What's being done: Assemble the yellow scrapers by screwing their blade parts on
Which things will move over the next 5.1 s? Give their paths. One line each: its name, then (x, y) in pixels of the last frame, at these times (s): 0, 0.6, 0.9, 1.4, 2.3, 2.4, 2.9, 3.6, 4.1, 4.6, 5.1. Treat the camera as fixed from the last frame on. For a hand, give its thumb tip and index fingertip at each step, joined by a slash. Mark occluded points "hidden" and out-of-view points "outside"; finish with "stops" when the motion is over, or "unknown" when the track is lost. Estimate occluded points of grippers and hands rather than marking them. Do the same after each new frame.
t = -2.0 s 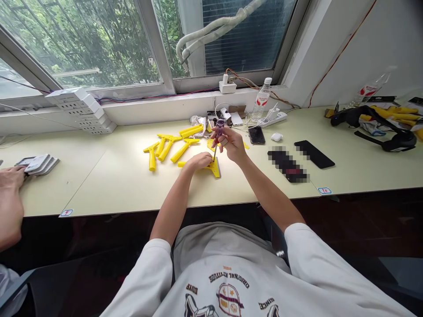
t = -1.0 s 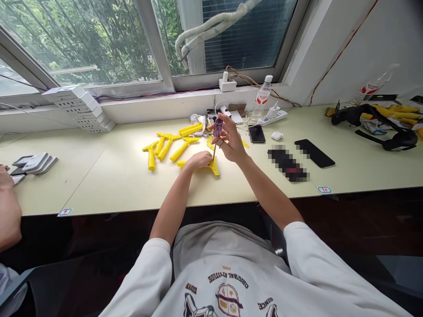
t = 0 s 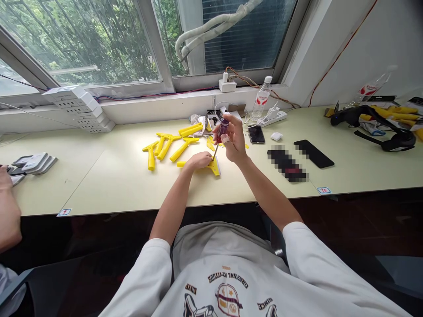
right hand: (220, 139)/(221, 113) (222, 129)/(220, 130) (220, 130)/(219, 131) (214, 131)/(206, 114) (217, 144)/(225, 122) (215, 144)/(224, 121) (219, 136)/(218, 114) (219, 137)/(218, 115) (219, 137)/(217, 115) (224, 130)/(213, 119) (219, 134)/(220, 125)

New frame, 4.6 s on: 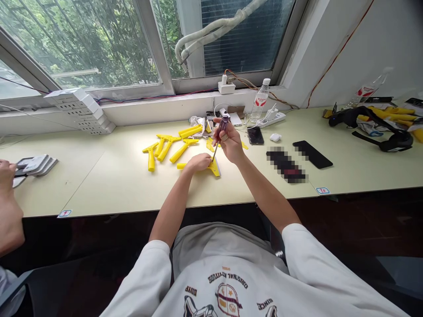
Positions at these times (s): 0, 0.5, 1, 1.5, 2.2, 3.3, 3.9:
right hand: (222, 131)/(212, 120) (218, 135)/(219, 127) (217, 137)/(216, 130) (218, 136)/(215, 131) (216, 138)/(221, 131) (221, 135)/(219, 133) (222, 133)/(213, 132)

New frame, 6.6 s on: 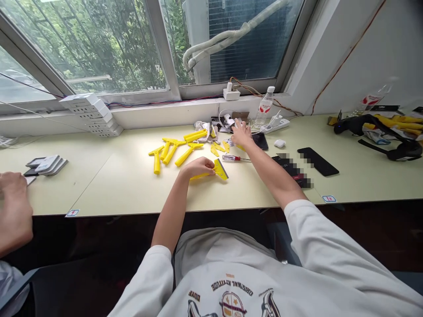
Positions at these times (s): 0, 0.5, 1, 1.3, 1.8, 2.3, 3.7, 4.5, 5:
yellow scraper with fitted blade: (210, 173) (205, 163) (198, 156) (191, 152) (195, 148) (200, 148) (220, 157) (216, 153) (202, 131)
cardboard-backed scraper package: (239, 120) (229, 119) (218, 153) (207, 161) (210, 156) (211, 151) (227, 143) (224, 147) (204, 126)
left hand: (215, 175)/(210, 173) (215, 163)/(213, 161) (192, 138)/(194, 142) (187, 140)/(188, 144) (195, 139)/(191, 139) (201, 143)/(196, 141) (221, 162)/(218, 161) (212, 163)/(218, 149) (197, 137)/(198, 123)
right hand: (231, 137)/(231, 131) (231, 127)/(232, 114) (228, 154)/(224, 155) (216, 164)/(213, 163) (222, 160)/(220, 156) (220, 157)/(222, 154) (230, 143)/(240, 145) (225, 148)/(227, 149) (210, 162)/(212, 166)

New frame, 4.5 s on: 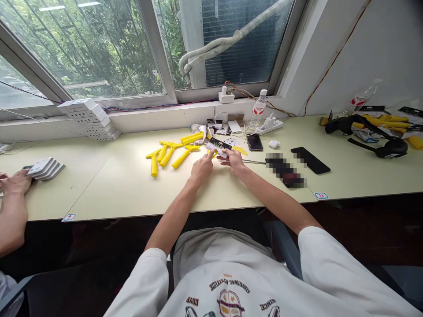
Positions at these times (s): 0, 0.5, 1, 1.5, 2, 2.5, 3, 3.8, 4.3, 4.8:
yellow scraper with fitted blade: (212, 154) (198, 134) (200, 136) (194, 137) stops
cardboard-backed scraper package: (220, 149) (201, 129) (208, 133) stops
yellow T-shaped scraper handle: (183, 156) (183, 156) (183, 156) (183, 156) (187, 156) (199, 160) stops
left hand: (209, 164)/(216, 150) (194, 139)/(195, 126) (201, 144)/(206, 137) (197, 144)/(199, 135) (192, 158)/(193, 152) (201, 161)/(207, 157) stops
right hand: (221, 150)/(224, 151) (208, 163)/(210, 167) (209, 169)/(209, 169) (210, 170)/(209, 170) (214, 164)/(215, 165) (234, 151)/(236, 147) (237, 147)/(235, 148) (233, 146)/(232, 147) (232, 148)/(231, 151) (232, 151)/(230, 152)

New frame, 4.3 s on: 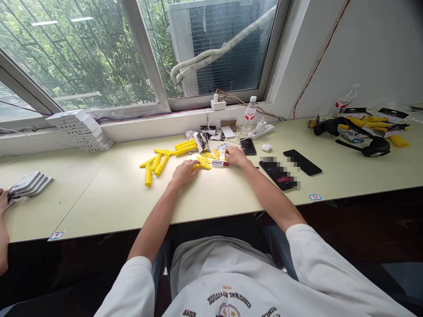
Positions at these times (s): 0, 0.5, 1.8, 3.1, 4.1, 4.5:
yellow T-shaped scraper handle: (193, 167) (193, 167) (197, 178) (195, 187) (197, 185) (197, 185)
gray metal scraper blade: hidden hidden (217, 151) (208, 168) stops
yellow blade clamp plate: hidden hidden hidden (235, 163) (230, 154) (225, 156)
left hand: (197, 168)/(201, 164) (197, 169)/(201, 164) (206, 161)/(207, 163) (209, 168)/(209, 170) (208, 169)/(209, 169) (209, 173)/(211, 168)
right hand: (226, 154)/(225, 156) (227, 156)/(225, 157) (216, 153)/(218, 152) (208, 167)/(209, 168) (233, 156)/(236, 153) (225, 151)/(227, 150)

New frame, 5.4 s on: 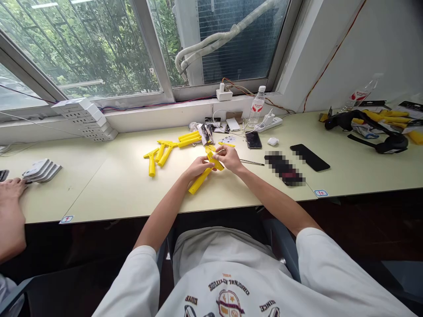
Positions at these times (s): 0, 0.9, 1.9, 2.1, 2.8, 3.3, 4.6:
gray metal scraper blade: (217, 160) hidden (216, 159) (216, 159) (216, 159) (216, 158) (208, 148)
yellow blade clamp plate: (215, 161) (214, 162) (214, 162) (214, 162) (214, 162) (214, 161) (208, 153)
left hand: (217, 166)/(216, 163) (215, 166)/(215, 164) (217, 162)/(216, 162) (217, 162)/(216, 163) (215, 161)/(215, 163) (212, 159)/(209, 162) (210, 159)/(208, 158)
right hand: (210, 156)/(216, 153) (216, 161)/(212, 160) (213, 160)/(217, 161) (214, 160)/(217, 160) (213, 164)/(217, 161) (213, 163)/(218, 161) (230, 150)/(226, 150)

